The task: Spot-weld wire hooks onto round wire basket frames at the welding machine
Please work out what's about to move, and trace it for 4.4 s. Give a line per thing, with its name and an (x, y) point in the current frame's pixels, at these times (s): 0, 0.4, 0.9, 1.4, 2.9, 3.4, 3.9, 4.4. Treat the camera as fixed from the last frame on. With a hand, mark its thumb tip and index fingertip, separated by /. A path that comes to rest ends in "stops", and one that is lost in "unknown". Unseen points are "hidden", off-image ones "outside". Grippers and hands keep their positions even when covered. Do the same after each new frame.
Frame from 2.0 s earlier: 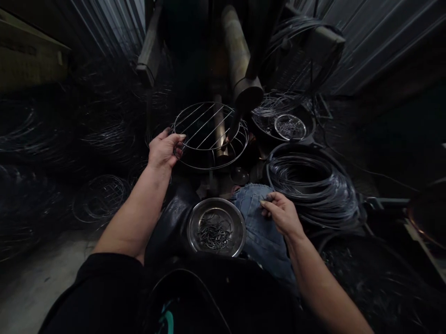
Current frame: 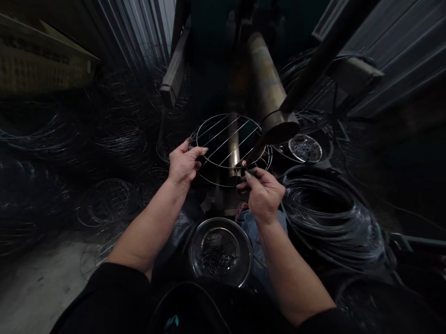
round wire basket frame: (231, 148) (230, 152) (234, 152) (221, 159) (230, 152) (232, 155) (233, 154) (235, 159)
short wire hook: hidden hidden (268, 223) (258, 195) (245, 172) (244, 180) hidden hidden
left hand: (207, 148)/(196, 136) (208, 149)/(197, 139) (202, 132)/(195, 125) (193, 149)/(185, 142) (203, 145)/(193, 136) (203, 147)/(193, 138) (206, 144)/(193, 139) (206, 154)/(191, 144)
right hand: (247, 172)/(247, 171) (247, 171)/(245, 174) (270, 221)/(274, 214) (257, 199)/(259, 192) (248, 173)/(246, 172) (248, 179)/(244, 178) (221, 256)/(215, 254) (220, 263)/(213, 261)

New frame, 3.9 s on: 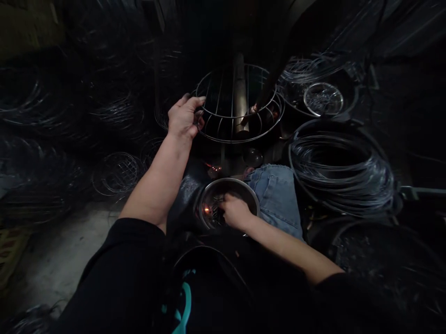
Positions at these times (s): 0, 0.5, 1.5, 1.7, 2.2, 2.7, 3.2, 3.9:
round wire basket frame: (238, 104) (240, 109) (241, 102) (241, 101) (241, 96) (239, 94) (239, 99) (241, 98)
short wire hook: hidden hidden (251, 138) (252, 131) (252, 129) (249, 121) (249, 128) (247, 129)
left hand: (206, 93)/(190, 90) (207, 103)/(189, 96) (212, 102)/(194, 92) (213, 102)/(193, 92) (213, 97)/(196, 88) (210, 92)/(190, 84) stops
right hand: (228, 209)/(222, 208) (227, 215)/(221, 214) (254, 135)/(249, 132) (256, 132)/(250, 130) (254, 127)/(252, 129) (253, 119)/(251, 119) (253, 128)/(251, 127) (252, 129)/(249, 130)

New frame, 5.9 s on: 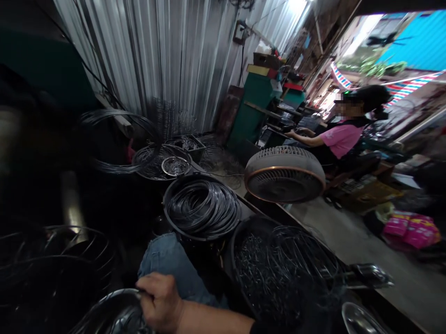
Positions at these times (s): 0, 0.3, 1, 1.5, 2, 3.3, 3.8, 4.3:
round wire basket frame: hidden hidden hidden (46, 290) outside (31, 332) (55, 303) (50, 296)
steel bowl of wire hooks: (115, 318) (120, 319) outside outside outside hidden (240, 265) (240, 265)
right hand: (138, 298)/(132, 300) (146, 298)/(137, 294) (143, 302)/(134, 286) (128, 314)/(132, 292) (123, 320)/(122, 299) unknown

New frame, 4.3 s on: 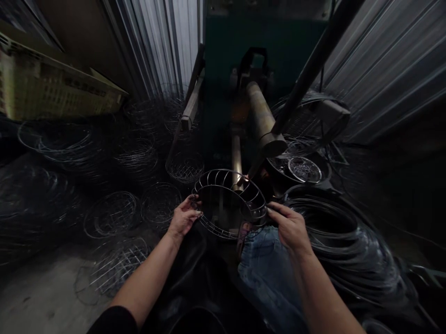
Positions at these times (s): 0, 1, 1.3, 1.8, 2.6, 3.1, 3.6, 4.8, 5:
round wire basket frame: (229, 203) (236, 194) (234, 195) (232, 198) (234, 211) (219, 223) (225, 217) (223, 211) (223, 213)
left hand: (200, 212)/(194, 195) (206, 199)/(203, 185) (207, 200)/(202, 190) (208, 204)/(211, 198) (211, 217)/(214, 189) (190, 221)/(187, 201) (193, 215)/(193, 200) (208, 231)/(209, 228) (210, 234)/(212, 235)
right hand: (266, 208)/(267, 203) (269, 207)/(271, 202) (275, 211)/(277, 204) (275, 204)/(276, 198) (285, 224)/(289, 216) (273, 234)/(267, 225) (269, 244)/(260, 232) (244, 233)/(242, 223) (241, 233)/(240, 223)

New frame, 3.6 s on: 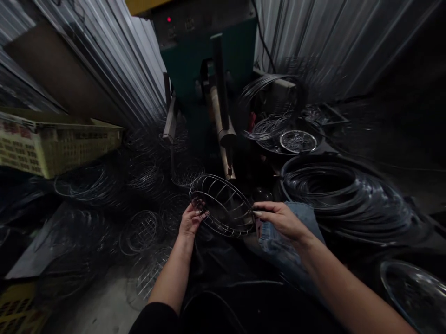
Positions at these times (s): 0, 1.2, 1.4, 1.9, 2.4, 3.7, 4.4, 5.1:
round wire basket frame: (222, 205) (223, 201) (222, 203) (231, 210) (223, 185) (232, 180) stops
left hand: (199, 212)/(196, 200) (218, 222)/(218, 220) (219, 224)/(222, 224) (228, 220)/(221, 199) (225, 196)/(216, 183) (233, 189)/(222, 177) (231, 186)/(218, 175) (230, 185)/(217, 176)
right hand: (254, 213)/(249, 207) (238, 212)/(238, 205) (235, 212)/(235, 206) (231, 211)/(234, 205) (235, 186)/(236, 181) (249, 181)/(249, 177) (243, 175)/(245, 172) (242, 175)/(243, 175)

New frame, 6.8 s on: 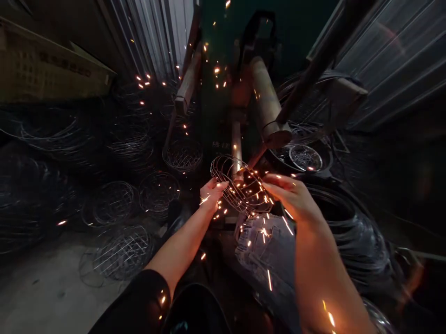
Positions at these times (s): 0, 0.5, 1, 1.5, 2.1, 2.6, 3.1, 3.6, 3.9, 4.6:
left hand: (227, 182)/(222, 181) (227, 183)/(221, 179) (227, 179)/(220, 173) (230, 182)/(225, 178) (228, 181)/(224, 180) (238, 198)/(241, 184) (233, 192)/(237, 185) (233, 190)/(237, 186) (235, 192)/(238, 188) (232, 190)/(235, 184)
right hand: (262, 185)/(261, 183) (267, 201)/(268, 196) (267, 201)/(268, 196) (270, 200)/(270, 195) (265, 187)/(266, 182) (273, 206)/(273, 200) (266, 195)/(264, 192) (264, 196)/(262, 191) (262, 195)/(260, 191) (264, 186)/(263, 181)

